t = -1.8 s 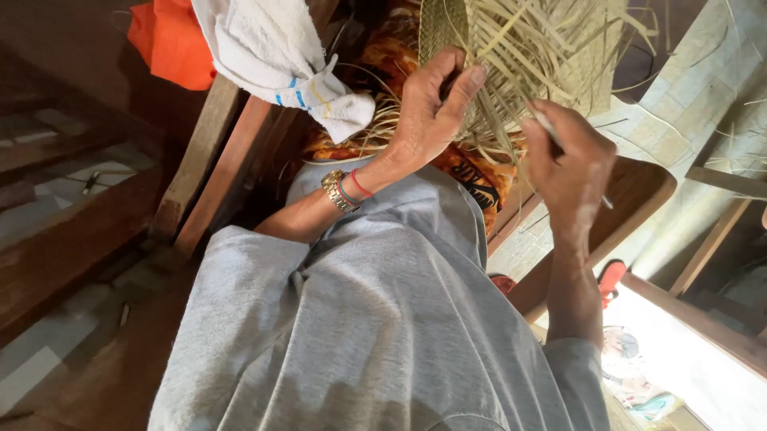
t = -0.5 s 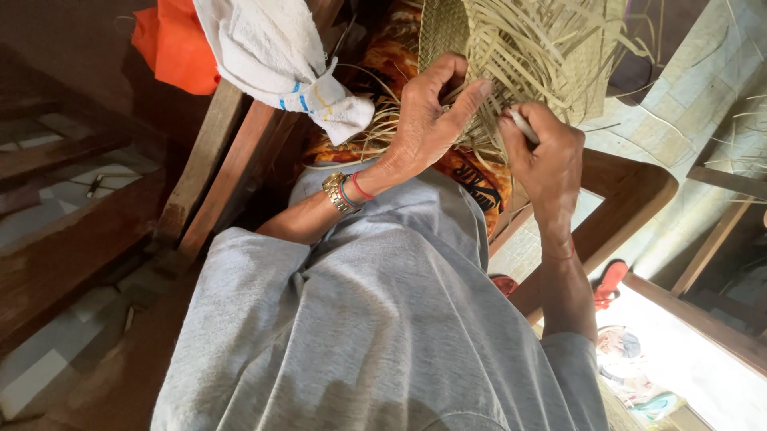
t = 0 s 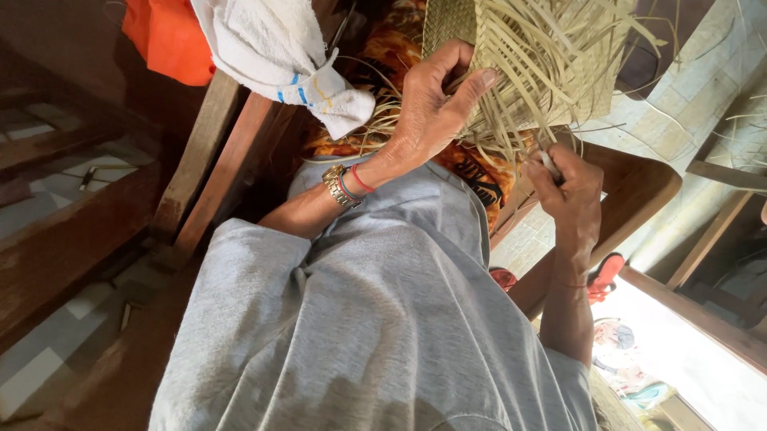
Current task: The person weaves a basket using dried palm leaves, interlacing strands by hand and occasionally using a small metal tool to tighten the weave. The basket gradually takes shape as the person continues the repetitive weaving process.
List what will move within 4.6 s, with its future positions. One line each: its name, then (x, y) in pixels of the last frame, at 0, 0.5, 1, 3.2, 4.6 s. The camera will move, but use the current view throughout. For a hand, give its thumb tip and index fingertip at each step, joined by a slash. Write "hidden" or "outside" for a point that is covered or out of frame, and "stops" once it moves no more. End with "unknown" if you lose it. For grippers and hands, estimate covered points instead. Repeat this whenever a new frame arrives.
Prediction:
woven palm leaf basket: (525, 62) (522, 62) (519, 68) (530, 83) (529, 90)
metal weaving tool with white wrap: (557, 175) (549, 191) (555, 178) hidden (537, 165)
left hand: (491, 71)/(462, 88) (483, 68)/(461, 82) (472, 62)/(476, 75) (474, 83)/(455, 97) (477, 85)/(473, 101)
right hand: (525, 159)/(533, 180) (527, 178)/(543, 199) (551, 167)/(553, 150) (704, 133)/(663, 145) (522, 133)/(496, 120)

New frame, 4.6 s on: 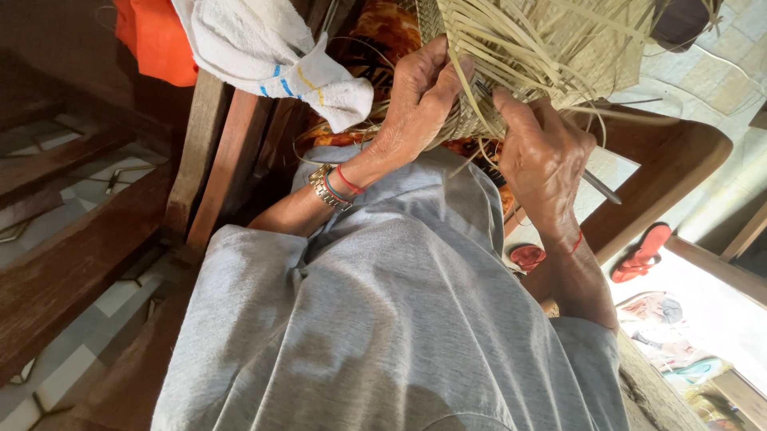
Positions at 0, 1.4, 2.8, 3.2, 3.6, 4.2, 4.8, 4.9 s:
woven palm leaf basket: (533, 57) (549, 52) (553, 56) (532, 59) (533, 60) (536, 58) (534, 53) (531, 51)
metal weaving tool with white wrap: (549, 144) (542, 132) (549, 149) (539, 139) (538, 143) (531, 147) (507, 120) (504, 118)
dried palm leaf strand: hidden (437, 145) (407, 31) (397, 10) (393, 24) (387, 42) hidden hidden
left hand: (468, 59)/(467, 78) (482, 176)/(457, 168) (501, 128)/(503, 142) (304, 37)/(357, 29) unknown
right hand: (531, 107)/(500, 95) (508, 94)/(503, 98) (503, 147)/(513, 161) (552, 138)/(537, 141) (533, 138)/(519, 139) (502, 136)/(494, 145) (491, 103)/(499, 110) (494, 104)/(499, 111)

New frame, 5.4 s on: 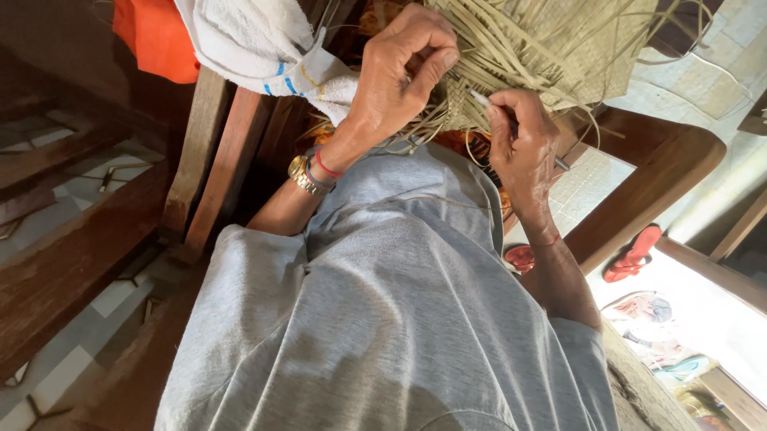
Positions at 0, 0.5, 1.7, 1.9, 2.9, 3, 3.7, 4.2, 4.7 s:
woven palm leaf basket: (535, 50) (537, 54) (538, 54) (537, 54) (539, 57) (539, 56) (542, 56) (543, 54) (553, 52)
metal weaving tool with white wrap: (508, 120) (512, 121) (508, 115) (508, 115) (510, 120) (509, 120) (522, 127) (527, 132) (537, 137)
left hand: (457, 48)/(451, 62) (462, 83)/(455, 90) (461, 72)/(451, 82) (464, 71)/(452, 80) (469, 71)/(452, 82) (468, 71)/(452, 82) (462, 77)/(446, 88) (462, 73)/(449, 68) (486, 102)/(466, 89)
right hand: (495, 104)/(495, 102) (498, 102)/(497, 107) (501, 101)/(497, 109) (499, 103)/(493, 111) (501, 106)/(500, 107) (502, 104)/(500, 107) (504, 102)/(492, 87) (499, 104)/(493, 85) (514, 102)/(507, 76)

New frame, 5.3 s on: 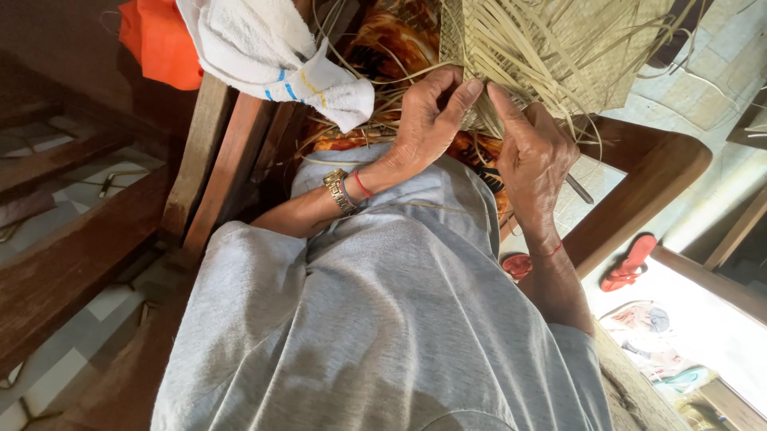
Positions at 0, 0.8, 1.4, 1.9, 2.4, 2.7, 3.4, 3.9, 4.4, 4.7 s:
woven palm leaf basket: (545, 57) (553, 53) (554, 61) (558, 63) (557, 63) (553, 66) (550, 67) (549, 70) (548, 75) (546, 76)
metal weaving tool with white wrap: (539, 148) (571, 177) (585, 179) (548, 156) (516, 140) (522, 134) (513, 144) (515, 141) (535, 154) (546, 156)
dried palm leaf strand: hidden (365, 53) (352, 52) (341, 93) (356, 75) (355, 85) (358, 81) (359, 75) (384, 39) (414, 39)
left hand: (477, 81)/(455, 108) (463, 69)/(452, 61) (460, 71)/(450, 89) (459, 78)/(456, 94) (461, 86)/(474, 77) (456, 85)/(472, 77) (478, 94)/(474, 76) (461, 82)/(473, 74) (464, 85)/(473, 80) (461, 88)/(469, 83)
right hand: (523, 113)/(501, 85) (547, 136)/(517, 101) (547, 133)/(536, 113) (511, 138)/(524, 102) (488, 128)/(486, 119) (498, 120)/(494, 112) (485, 124)/(491, 137) (488, 124)/(494, 138) (512, 129)/(512, 139) (523, 143)/(522, 139)

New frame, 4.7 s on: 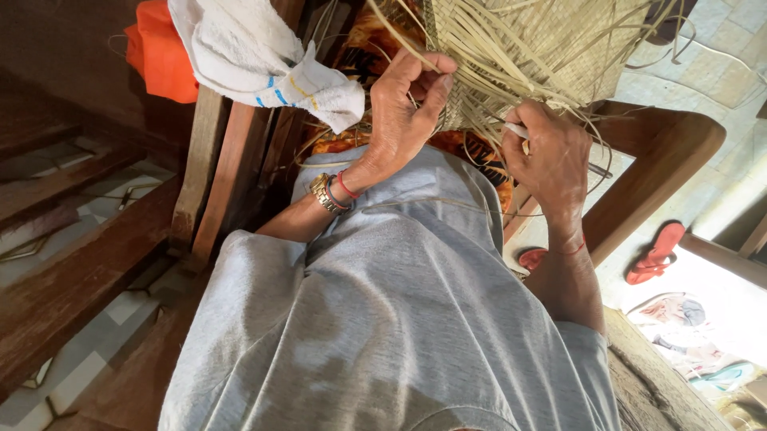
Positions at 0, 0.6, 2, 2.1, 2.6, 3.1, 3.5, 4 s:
metal weaving tool with white wrap: (541, 141) (548, 139) (624, 169) (569, 137) (513, 125) (577, 146) (626, 167) (514, 129)
dried palm leaf strand: (393, 31) (424, 27) (409, 16) (396, 9) (394, 34) (422, 45) (514, 100) (440, 67)
left hand: (445, 77)/(451, 71) (462, 75)/(470, 68) (444, 45)/(422, 36) (450, 51)/(425, 36) (472, 84)/(434, 86) (462, 69)/(445, 46) (461, 67)/(440, 47) (473, 79)/(443, 88)
right hand: (516, 129)/(515, 126) (527, 127)/(525, 127) (615, 136)/(595, 140) (532, 107)/(526, 113) (492, 106)/(492, 115) (540, 130)/(537, 148) (604, 162)/(599, 165) (487, 102)/(493, 107)

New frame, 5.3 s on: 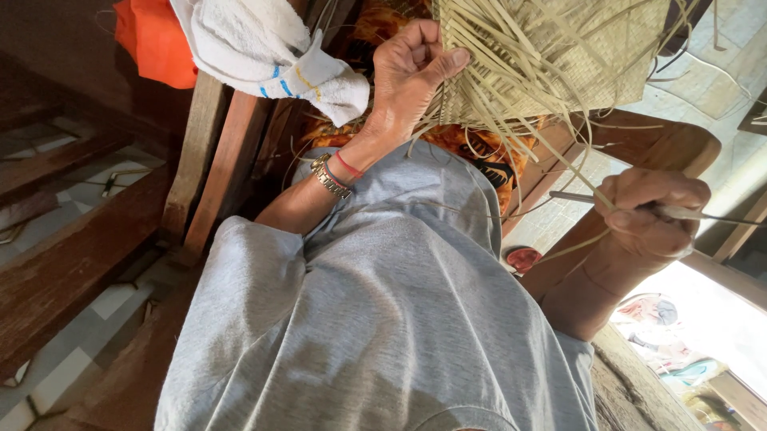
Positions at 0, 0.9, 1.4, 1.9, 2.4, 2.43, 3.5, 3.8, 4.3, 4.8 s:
metal weaving tool with white wrap: (653, 210) (656, 231) (643, 285) (491, 181) (474, 164) (474, 164) (482, 160) (488, 152) (530, 157) (524, 158)
dried palm leaf strand: (569, 165) (582, 224) hidden hidden hidden hidden hidden hidden hidden hidden
left hand: (466, 53)/(444, 54) (473, 86)/(469, 73) (474, 77)/(457, 79) (477, 69)/(455, 77) (472, 74)/(459, 80) (471, 74)/(459, 80) (470, 75)/(459, 81) (471, 72)/(446, 89) (463, 55)/(418, 87) (472, 63)/(429, 94)
right hand: (612, 213)/(630, 209) (647, 249)/(643, 200) (689, 318)/(695, 306) (486, 179)/(457, 180) (471, 159)/(452, 150) (472, 159)/(453, 150) (478, 150)/(459, 140) (486, 146)/(468, 134) (536, 156)/(530, 140) (537, 159)/(526, 141)

